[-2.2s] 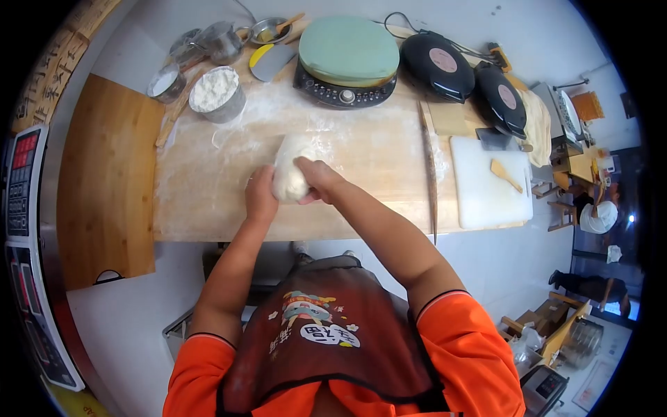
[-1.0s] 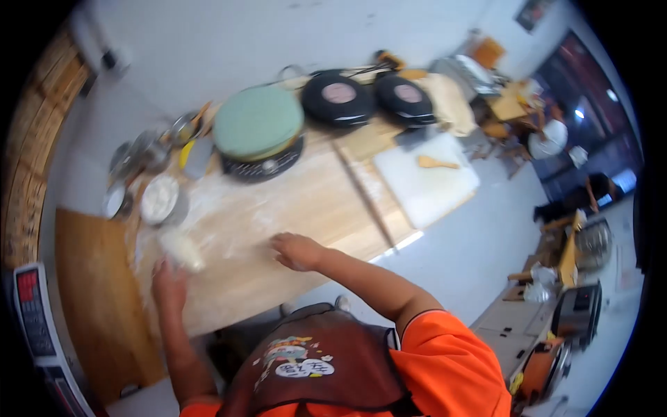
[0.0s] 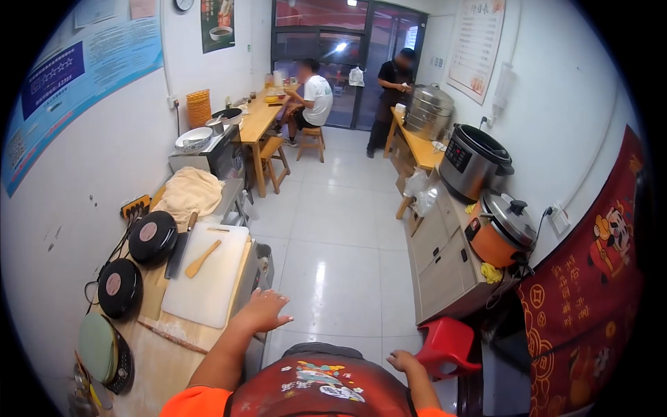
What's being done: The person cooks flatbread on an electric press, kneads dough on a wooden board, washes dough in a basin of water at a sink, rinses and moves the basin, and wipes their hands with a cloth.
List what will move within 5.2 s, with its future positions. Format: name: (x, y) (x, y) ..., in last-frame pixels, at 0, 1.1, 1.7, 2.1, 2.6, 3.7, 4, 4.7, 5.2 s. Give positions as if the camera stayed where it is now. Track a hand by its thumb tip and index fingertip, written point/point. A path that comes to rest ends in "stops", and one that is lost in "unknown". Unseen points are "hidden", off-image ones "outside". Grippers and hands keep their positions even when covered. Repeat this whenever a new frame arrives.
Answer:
left hand: (290, 319)/(287, 299) (416, 298)/(422, 289) (475, 312)/(479, 309) (516, 354)/(518, 349) (549, 358)/(550, 355) (606, 344)/(603, 349) unknown
right hand: (386, 359)/(391, 354) (428, 391)/(429, 396) (443, 413)/(439, 416) (512, 397)/(508, 399) (576, 341)/(573, 345) unknown

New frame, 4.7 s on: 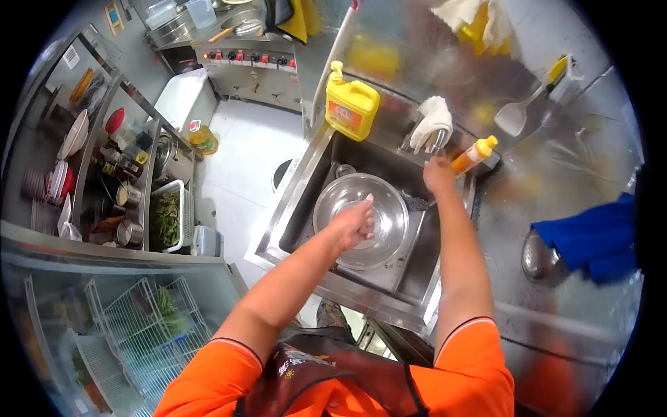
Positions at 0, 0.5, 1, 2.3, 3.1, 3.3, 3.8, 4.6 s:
left hand: (371, 196)/(366, 215) (405, 167)/(411, 175) (416, 202)/(406, 187) (396, 187)/(399, 185) (404, 199)/(417, 210) (416, 190)/(418, 199) (405, 213)/(405, 192) (396, 226)/(411, 205)
right hand: (429, 162)/(432, 150) (417, 154)/(418, 154) (402, 188)/(397, 189) (401, 196)/(392, 198) (411, 178)/(401, 174) (400, 190)/(394, 188) (401, 193)/(398, 197) (401, 197)/(401, 193)

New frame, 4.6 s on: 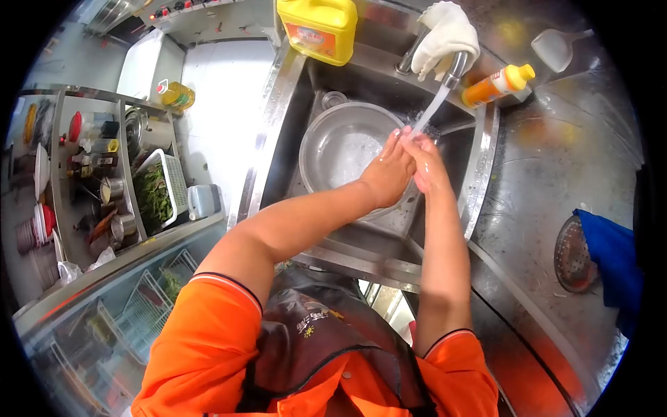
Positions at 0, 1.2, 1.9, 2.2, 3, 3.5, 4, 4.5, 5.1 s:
left hand: (400, 178)/(419, 149) (389, 189)/(422, 175) (384, 174)/(417, 167) (385, 164)/(413, 149) (398, 177)/(409, 134) (395, 128)/(410, 133) (390, 120)/(420, 131) (412, 131)/(387, 108) (406, 142)/(399, 137)
right hand: (405, 139)/(405, 130) (403, 151)/(401, 151) (402, 150)/(400, 148) (415, 137)/(407, 135) (410, 129)/(397, 134) (401, 123)/(398, 132) (397, 119)/(388, 111) (411, 117)/(393, 112) (413, 143)/(403, 141)

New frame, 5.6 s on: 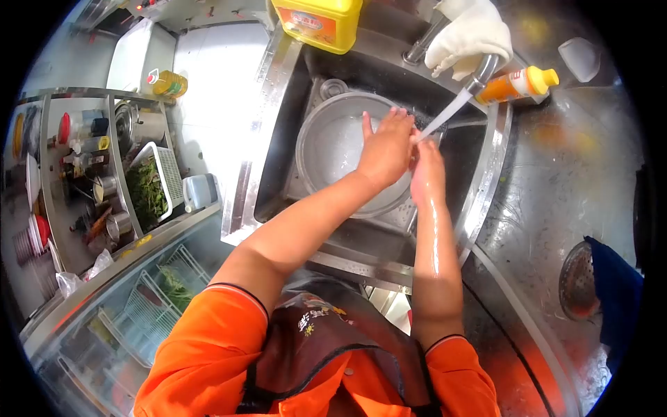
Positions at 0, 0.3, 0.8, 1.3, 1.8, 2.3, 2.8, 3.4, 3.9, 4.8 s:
left hand: (413, 141)/(409, 120) (417, 161)/(425, 132) (405, 168)/(423, 158) (391, 169)/(402, 161) (407, 176)/(407, 171) (392, 104)/(398, 112) (412, 136)/(411, 118) (399, 123)/(413, 132) (410, 133)/(397, 130) (402, 119)/(398, 130)
right hand: (422, 137)/(407, 131) (405, 129)/(404, 126) (443, 138)/(423, 125) (422, 134)/(408, 125) (410, 123)/(405, 126) (416, 143)/(394, 132) (402, 151)/(400, 147) (411, 123)/(407, 137) (392, 130)/(392, 118) (412, 117)/(391, 119)

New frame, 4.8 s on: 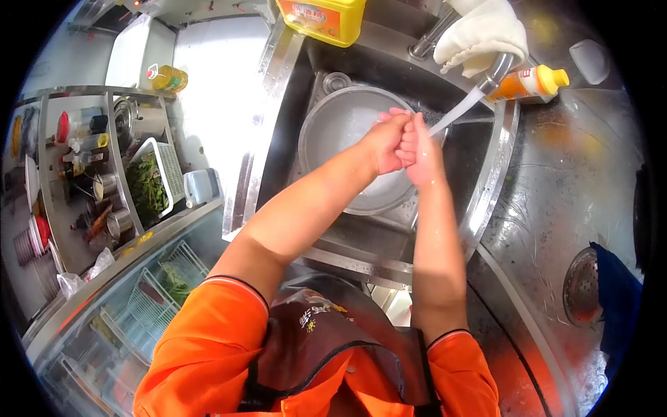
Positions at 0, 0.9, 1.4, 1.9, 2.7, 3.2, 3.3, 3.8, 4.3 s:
left hand: (409, 115)/(405, 127) (394, 106)/(400, 106) (417, 154)/(432, 141) (416, 120)/(429, 131) (403, 147)/(407, 150) (359, 216)/(355, 197) (368, 209)/(362, 185) (350, 187)/(348, 161) (343, 170)/(341, 156)
right hand: (419, 113)/(397, 115) (403, 150)/(402, 126) (405, 129)/(398, 123) (434, 127)/(431, 139) (484, 50)/(468, 44) (475, 22)/(466, 14) (505, 48)/(489, 44) (430, 143)/(441, 130) (547, 70)/(541, 64)

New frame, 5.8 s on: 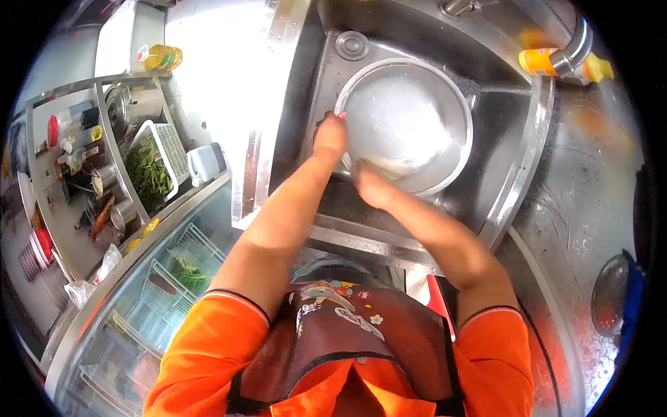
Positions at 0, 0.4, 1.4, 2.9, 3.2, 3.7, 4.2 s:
white cloth: (386, 167) (405, 161) (410, 146) (376, 115) (428, 94) (399, 133) (376, 132)
round steel basin: (403, 127) (404, 127) (395, 109) (401, 114) (401, 111) (399, 120) (399, 120)
left hand: (342, 113)/(331, 120) (347, 102)/(337, 109) (336, 122)/(328, 132) (338, 110)/(329, 112) (338, 109)/(329, 113) (372, 113)/(371, 120) (374, 111)/(385, 117)
right hand: (359, 177)/(356, 166) (420, 189)/(419, 177) (386, 174)/(385, 164) (365, 131)/(365, 113) (414, 119)/(412, 95) (405, 139)/(413, 126) (375, 120)/(379, 124)

